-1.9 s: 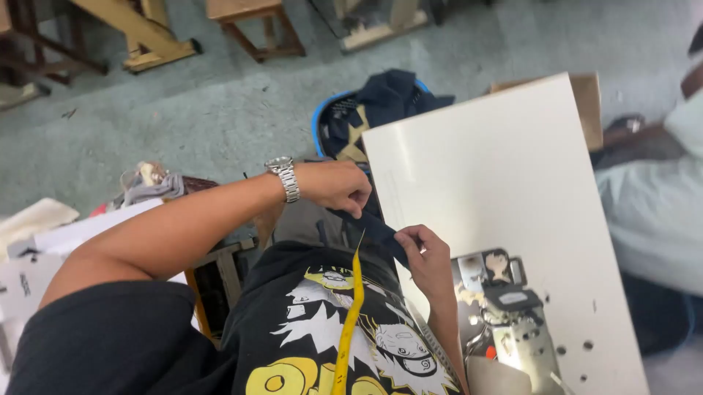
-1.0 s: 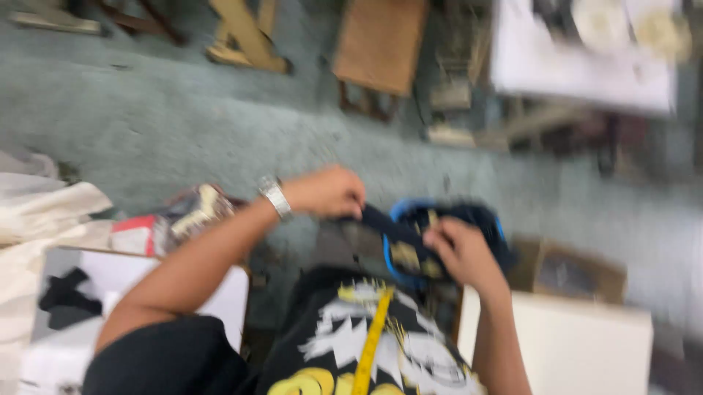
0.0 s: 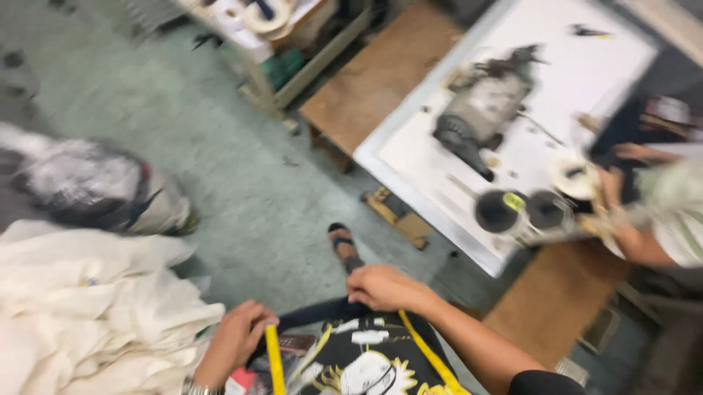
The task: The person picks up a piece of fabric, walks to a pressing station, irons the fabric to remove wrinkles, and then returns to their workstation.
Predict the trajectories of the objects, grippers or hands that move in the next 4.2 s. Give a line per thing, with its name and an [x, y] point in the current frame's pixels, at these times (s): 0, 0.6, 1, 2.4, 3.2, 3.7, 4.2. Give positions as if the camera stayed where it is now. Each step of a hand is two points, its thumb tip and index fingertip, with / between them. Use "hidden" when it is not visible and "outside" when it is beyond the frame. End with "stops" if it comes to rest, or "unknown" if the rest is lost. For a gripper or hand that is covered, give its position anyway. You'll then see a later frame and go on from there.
navy fabric piece: [313, 314] [162, 133] [52, 8] outside outside outside outside
left hand: [275, 320]/[273, 324] [118, 138]/[120, 146] outside outside outside outside outside
right hand: [351, 298]/[356, 298] [170, 96]/[179, 97] outside outside outside outside outside

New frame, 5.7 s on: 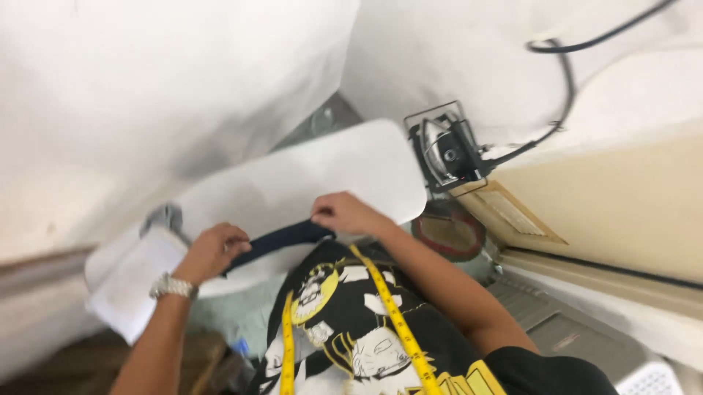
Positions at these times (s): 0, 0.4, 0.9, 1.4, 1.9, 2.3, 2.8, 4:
navy fabric piece: [277, 240] [286, 235] [288, 221] [272, 226] [284, 225] [279, 226] [281, 213] [285, 246]
left hand: [245, 246]/[249, 239] [294, 219]/[295, 214] [283, 213]/[280, 201] [271, 206]/[267, 200] [282, 206]/[279, 197] [274, 208]/[269, 205] [264, 212]/[262, 205] [293, 220]/[285, 228]
right hand: [311, 219]/[311, 215] [297, 216]/[302, 216] [375, 122]/[389, 159] [289, 209]/[287, 193] [290, 202]/[288, 192] [278, 199]/[291, 192] [282, 192]/[294, 188] [323, 213]/[326, 215]

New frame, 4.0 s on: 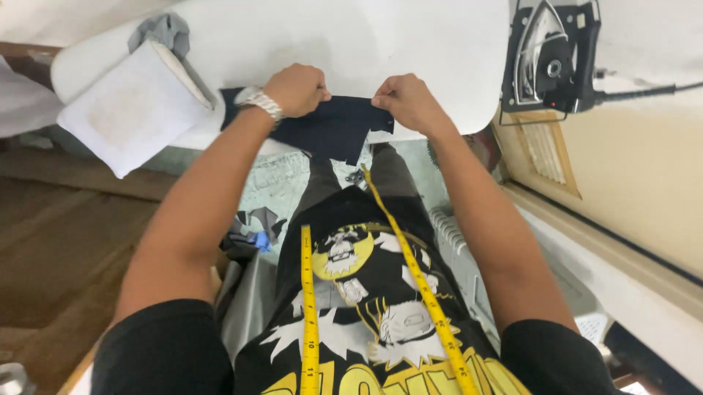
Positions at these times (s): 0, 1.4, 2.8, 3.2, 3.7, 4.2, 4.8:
navy fabric piece: [319, 125] [306, 108] [338, 101] [332, 102] [330, 105] [323, 107] [321, 103]
steam iron: [547, 60] [547, 60] [421, 87] [402, 82] [381, 78] [355, 73] [339, 62]
left hand: [332, 95]/[319, 102] [374, 107]/[360, 76] [356, 96]/[346, 70] [341, 94]/[329, 66] [325, 93]/[307, 64] [305, 78]/[279, 61] [286, 82]/[261, 67]
right hand: [373, 99]/[375, 102] [584, 6]/outside [397, 97]/[427, 86] [378, 95]/[410, 81] [356, 90]/[389, 76] [326, 86]/[357, 66] [305, 77]/[339, 57]

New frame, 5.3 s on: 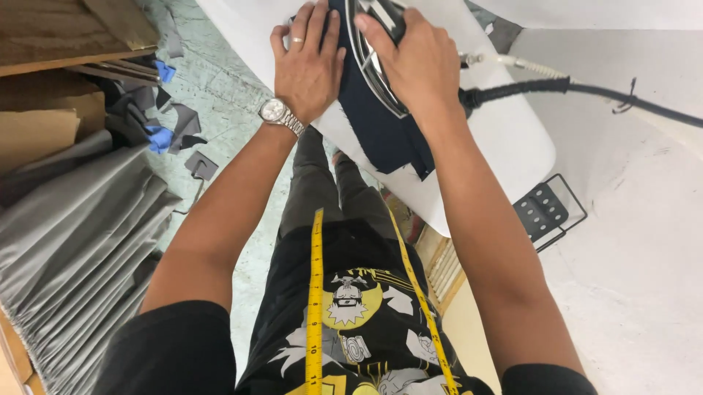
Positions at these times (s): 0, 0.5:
steam iron: [393, 49] [382, 37]
right hand: [362, 21]/[401, 40] [345, 12]/[387, 27]

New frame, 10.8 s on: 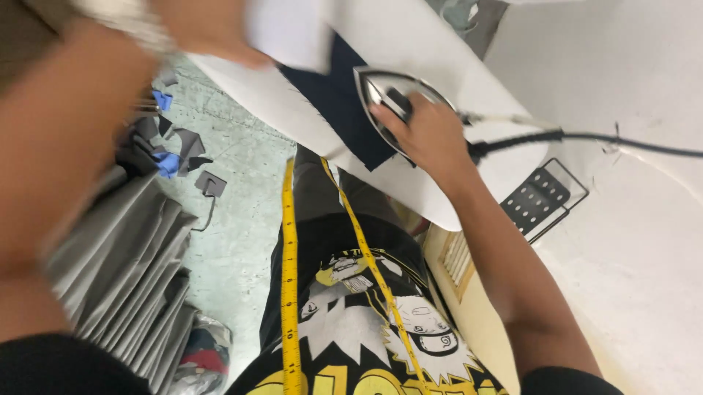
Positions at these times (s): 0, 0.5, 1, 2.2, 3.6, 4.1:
navy fabric piece: [335, 93] [335, 93] [335, 93] [335, 93] [338, 98] [337, 113]
steam iron: [406, 110] [439, 149] [469, 224] [521, 222] [521, 222] hidden
white pressing pad: hidden hidden [381, 78] [390, 104] outside outside
right hand: [373, 109]/[409, 119] [415, 151]/[442, 159] [471, 216]/[473, 227] [487, 211]/[496, 210] [400, 133]/[404, 134] [397, 131]/[411, 138]

